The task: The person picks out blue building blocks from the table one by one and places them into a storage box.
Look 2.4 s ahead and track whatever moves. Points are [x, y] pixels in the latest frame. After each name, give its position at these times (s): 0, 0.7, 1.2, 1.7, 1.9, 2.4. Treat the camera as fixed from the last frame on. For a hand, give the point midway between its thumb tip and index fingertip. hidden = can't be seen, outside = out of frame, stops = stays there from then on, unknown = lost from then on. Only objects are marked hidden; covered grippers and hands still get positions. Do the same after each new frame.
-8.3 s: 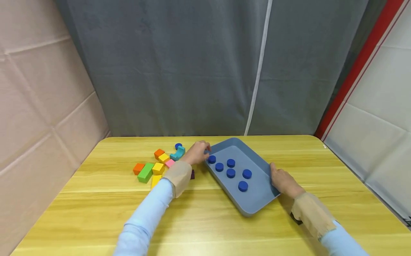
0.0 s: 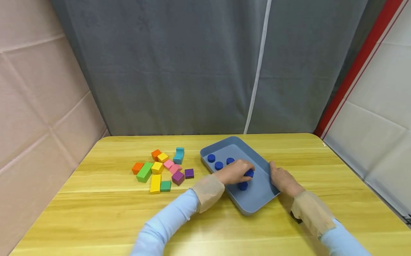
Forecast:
round blue block: [250, 173] [258, 180] [259, 186] [256, 190] [256, 190] hidden
left hand: [254, 177] [263, 182] [262, 190] [259, 193] [259, 192] unknown

